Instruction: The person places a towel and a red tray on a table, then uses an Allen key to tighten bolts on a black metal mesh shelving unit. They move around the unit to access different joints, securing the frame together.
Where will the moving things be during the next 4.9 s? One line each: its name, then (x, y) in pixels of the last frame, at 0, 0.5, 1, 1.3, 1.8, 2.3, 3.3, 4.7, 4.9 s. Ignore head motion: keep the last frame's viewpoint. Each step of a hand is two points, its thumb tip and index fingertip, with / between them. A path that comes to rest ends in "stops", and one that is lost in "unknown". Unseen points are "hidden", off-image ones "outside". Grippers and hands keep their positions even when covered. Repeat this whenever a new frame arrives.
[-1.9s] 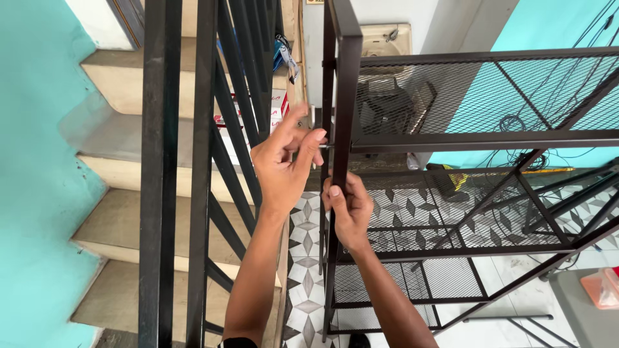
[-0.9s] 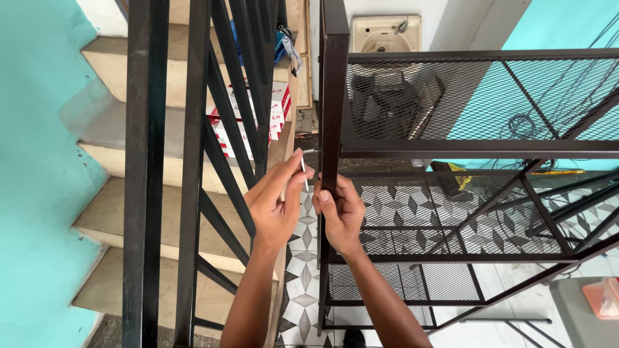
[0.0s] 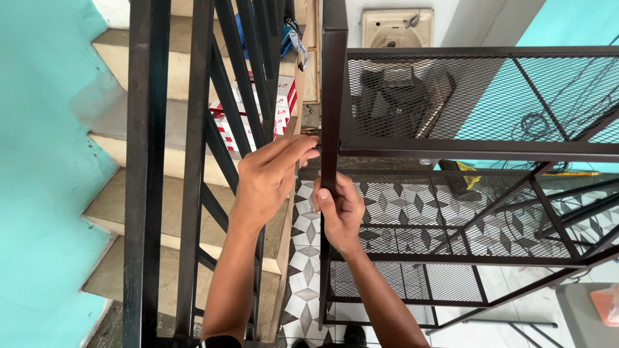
silver Allen key: (298, 166) (293, 130) (298, 125) (290, 129) (273, 142) (313, 217) (412, 280) (589, 318) (584, 315)
black bolt: (317, 148) (318, 147) (319, 147) (320, 147) (311, 157) (343, 224) (447, 283) hidden hidden
left hand: (304, 153)/(312, 136) (312, 148)/(305, 136) (314, 142)/(316, 154) (302, 142)/(312, 151) (292, 162)/(306, 161) (330, 225)/(338, 220) (430, 283)/(429, 277) (598, 323)/(598, 325) (588, 318)/(585, 318)
right hand: (321, 191)/(322, 171) (319, 192)/(320, 172) (322, 190)/(323, 172) (330, 189)/(331, 172) (333, 189)/(334, 170) (345, 233)/(343, 215) (453, 289)/(446, 281) outside outside

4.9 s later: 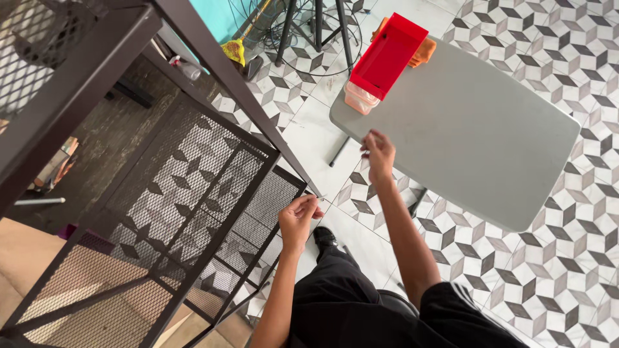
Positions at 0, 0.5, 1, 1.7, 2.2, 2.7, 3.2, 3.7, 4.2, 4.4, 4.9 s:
silver Allen key: (313, 199) (312, 199) (309, 199) (246, 258) hidden hidden hidden hidden hidden hidden hidden
black metal mesh shelving unit: (174, 193) (174, 193) (174, 193) (174, 193) (174, 193) (169, 222) (161, 232) (162, 232) (171, 216) (179, 209) (172, 196)
black mesh shelf panel: (44, 58) (44, 58) (44, 58) (44, 58) (44, 58) hidden outside outside stops
left hand: (315, 200)/(317, 197) (314, 196)/(316, 190) (306, 206)/(308, 199) (238, 275)/(236, 264) outside outside outside outside outside outside outside
right hand: (369, 136)/(370, 131) (376, 74)/(371, 72) (333, 167)/(326, 163) (260, 250)/(246, 243) (213, 196)/(209, 181) (190, 140)/(199, 113) (187, 138)/(196, 134) (195, 137)/(208, 137) (215, 138)/(225, 141) (227, 137)/(237, 141) (244, 187)/(249, 186)

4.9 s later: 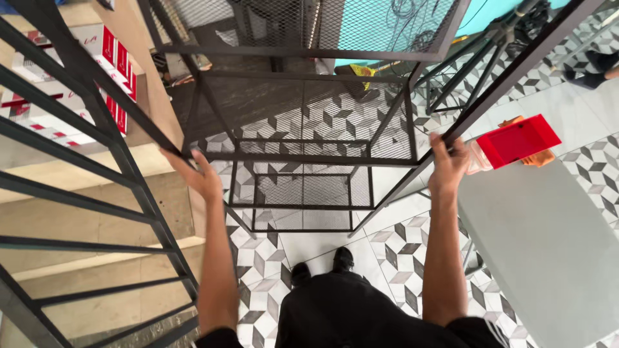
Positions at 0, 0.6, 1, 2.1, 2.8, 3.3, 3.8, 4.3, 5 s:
silver Allen key: hidden hidden hidden hidden hidden hidden hidden (394, 169) (404, 144)
black metal mesh shelving unit: (305, 126) (281, 111) (285, 104) (297, 109) (323, 128) (303, 124) (295, 109) (304, 114) (304, 114)
black mesh shelf panel: (300, 21) (300, 21) (300, 21) (300, 21) (300, 21) (300, 21) (300, 21) (300, 21) (346, 9)
left hand: (195, 151)/(162, 148) (281, 157)/(258, 151) (379, 188)/(375, 176) (378, 181)/(369, 197) (351, 205)/(344, 221) (263, 181)/(265, 197) (254, 179)/(257, 189) (290, 200)/(261, 202) (386, 32)/(420, 9)
right hand: (432, 136)/(435, 137) (387, 151)/(389, 149) (393, 152)/(394, 145) (416, 74)/(416, 71) (424, 111)/(423, 114) (364, 151)/(367, 151) (354, 160)/(356, 147) (384, 167)/(382, 162) (410, 149)/(393, 145)

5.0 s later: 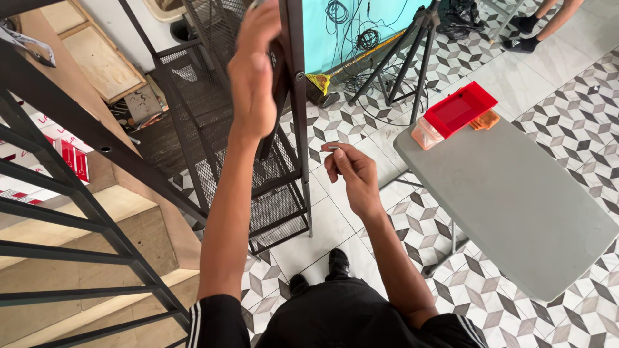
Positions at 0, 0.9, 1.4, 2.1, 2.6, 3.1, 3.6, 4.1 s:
silver Allen key: (332, 147) (329, 87) (328, 88) (328, 89) (324, 77) (348, 70) (310, 85) (299, 94)
black metal mesh shelving unit: (227, 135) (240, 124) (238, 123) (234, 125) (232, 128) (234, 128) (236, 137) (237, 132)
black mesh shelf panel: (237, 39) (264, 34) (263, 38) (259, 40) (260, 41) (257, 41) (259, 50) (258, 50)
black bolt: (300, 74) (300, 74) (317, 73) (314, 75) (303, 74) (306, 79) (290, 77) hidden
left hand: (256, 56)/(291, 31) (290, 32)/(326, 47) (296, 32)/(323, 70) (300, 31)/(319, 70) (301, 32)/(308, 66) (296, 23)/(305, 60) (295, 32)/(293, 65) (297, 34)/(307, 67)
right hand: (337, 151)/(323, 150) (329, 93)/(334, 89) (325, 92)/(337, 95) (323, 97)/(340, 99) (325, 92)/(326, 84) (325, 88)/(352, 60) (318, 101)/(313, 77) (317, 98)/(310, 96)

